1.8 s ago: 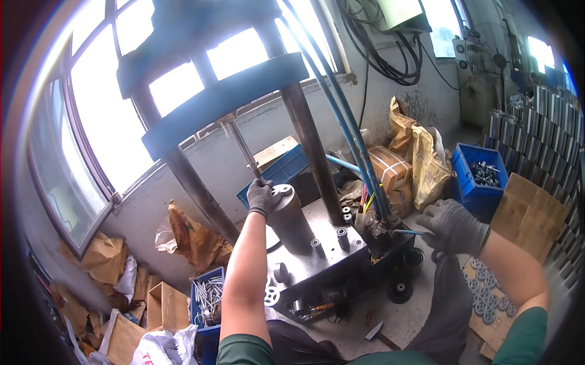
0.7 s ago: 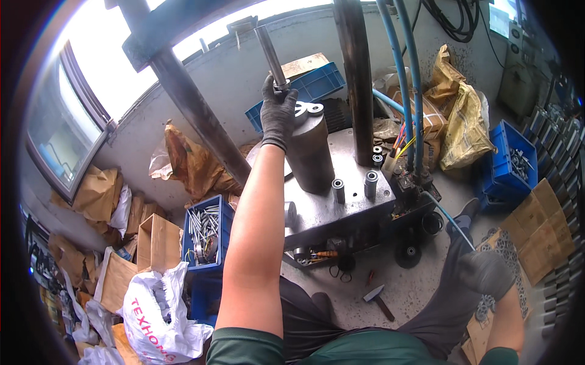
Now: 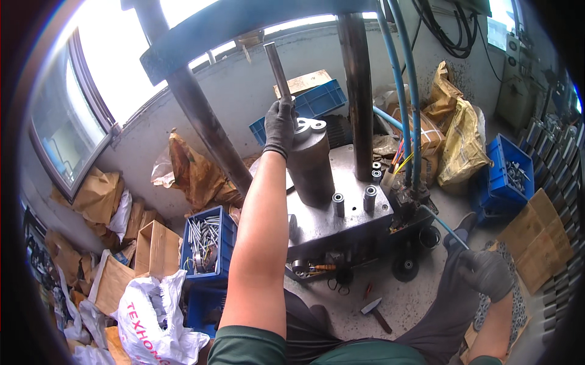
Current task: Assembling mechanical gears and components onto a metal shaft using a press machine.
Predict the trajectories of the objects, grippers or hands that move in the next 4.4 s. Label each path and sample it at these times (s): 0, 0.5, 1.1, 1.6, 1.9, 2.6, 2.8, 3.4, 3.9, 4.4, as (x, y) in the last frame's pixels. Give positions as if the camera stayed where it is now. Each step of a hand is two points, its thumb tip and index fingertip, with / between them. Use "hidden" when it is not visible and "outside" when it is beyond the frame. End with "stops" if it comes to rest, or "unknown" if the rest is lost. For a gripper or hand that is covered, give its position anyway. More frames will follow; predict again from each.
steel shaft with collar: (284, 89) (285, 92) (286, 90) (285, 95) (288, 96) (288, 101) (289, 101) (288, 104) stops
blue press lever with ball knob: (449, 231) (449, 231) (451, 231) (452, 224) (456, 183) (451, 230) (452, 228) (448, 225) (450, 226) (452, 228)
left hand: (286, 94)/(294, 106) (299, 107)/(289, 100) (300, 117)/(281, 94) (298, 115)/(286, 100) (302, 114)/(290, 101) (301, 114)/(291, 103) (300, 115)/(290, 104) (292, 105)/(294, 108) stops
right hand: (463, 270)/(465, 260) (465, 268)/(467, 259) (465, 268)/(466, 258) (477, 238)/(474, 228) (478, 133)/(475, 125) (470, 271)/(470, 266) (472, 264)/(471, 259) (474, 264)/(471, 259) (471, 265)/(467, 256) (473, 270)/(467, 259)

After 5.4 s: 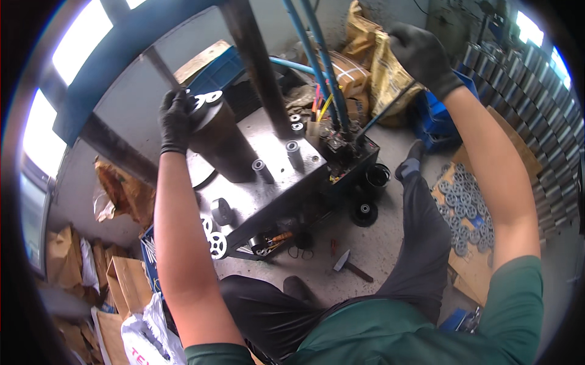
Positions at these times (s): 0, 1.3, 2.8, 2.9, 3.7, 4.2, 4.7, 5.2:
steel shaft with collar: (172, 84) (164, 84) (164, 84) (164, 84) (168, 84) (168, 84) (136, 105) (131, 113)
blue press lever with ball knob: (388, 108) (386, 101) (357, 144) stops
small metal bearing: hidden hidden (296, 189) (291, 191) (333, 177) (221, 87) (217, 101) (218, 97)
left hand: (183, 89)/(186, 88) (164, 94)/(170, 93) (293, 188)/(288, 179) (298, 192)/(293, 180) (206, 88)/(191, 90) (208, 93)/(196, 89) (190, 90)/(172, 87) (178, 92)/(171, 97)
right hand: (392, 37)/(392, 34) (381, 32)/(388, 32) (305, 199)/(299, 181) (301, 204)/(294, 188) (336, 185)/(335, 176) (227, 93)/(224, 86) (217, 104)/(216, 96) (215, 103)/(215, 88)

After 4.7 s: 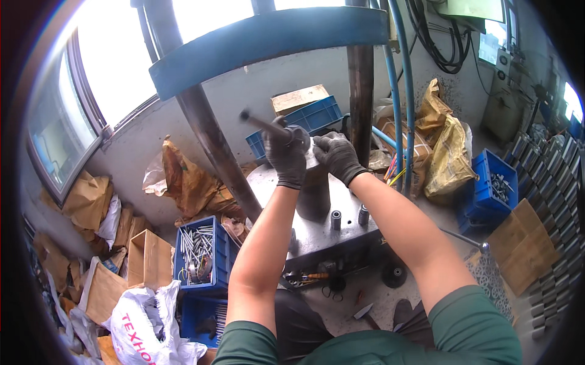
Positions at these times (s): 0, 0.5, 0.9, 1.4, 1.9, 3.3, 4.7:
steel shaft with collar: (277, 131) (268, 135) (279, 113) (290, 109) (293, 107) (307, 96) (309, 98)
blue press lever with ball knob: (455, 235) (455, 235) (455, 235) (453, 227) (443, 191) (439, 236) (446, 217)
left hand: (303, 131)/(285, 119) (290, 126)/(282, 127) (298, 119)/(291, 115) (304, 113)/(297, 110) (305, 113)/(298, 110) (317, 105)/(310, 101) (316, 105)/(309, 102)
right hand: (315, 149)/(315, 140) (314, 148)/(316, 134) (369, 224)/(364, 217) (469, 210)/(468, 203) (448, 143)/(450, 126) (459, 268)/(453, 261) (470, 199)/(466, 179)

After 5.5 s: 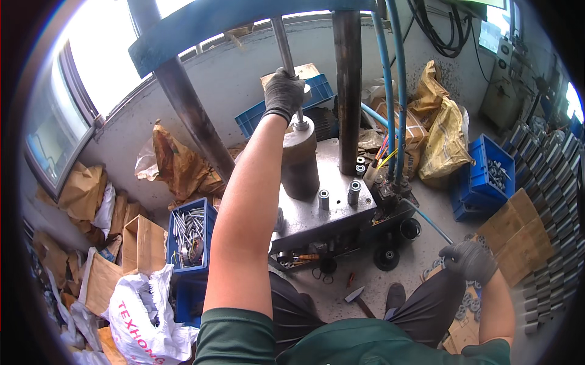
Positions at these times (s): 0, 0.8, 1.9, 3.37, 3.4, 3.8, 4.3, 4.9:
blue press lever with ball knob: (431, 224) (435, 199) (429, 210) (427, 216) (427, 217) (429, 223) stops
right hand: (449, 260)/(445, 251) (465, 177)/(461, 165) (452, 228)/(446, 213) (450, 243)/(443, 229) (450, 246)/(443, 232) (449, 261)/(443, 254) stops

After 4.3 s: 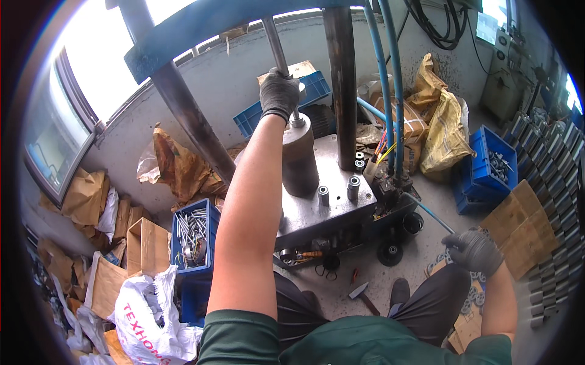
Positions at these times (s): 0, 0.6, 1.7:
blue press lever with ball knob: (433, 217) (435, 218) (439, 206)
right hand: (454, 250)/(449, 240) (453, 253)/(448, 245) (465, 207)/(462, 199)

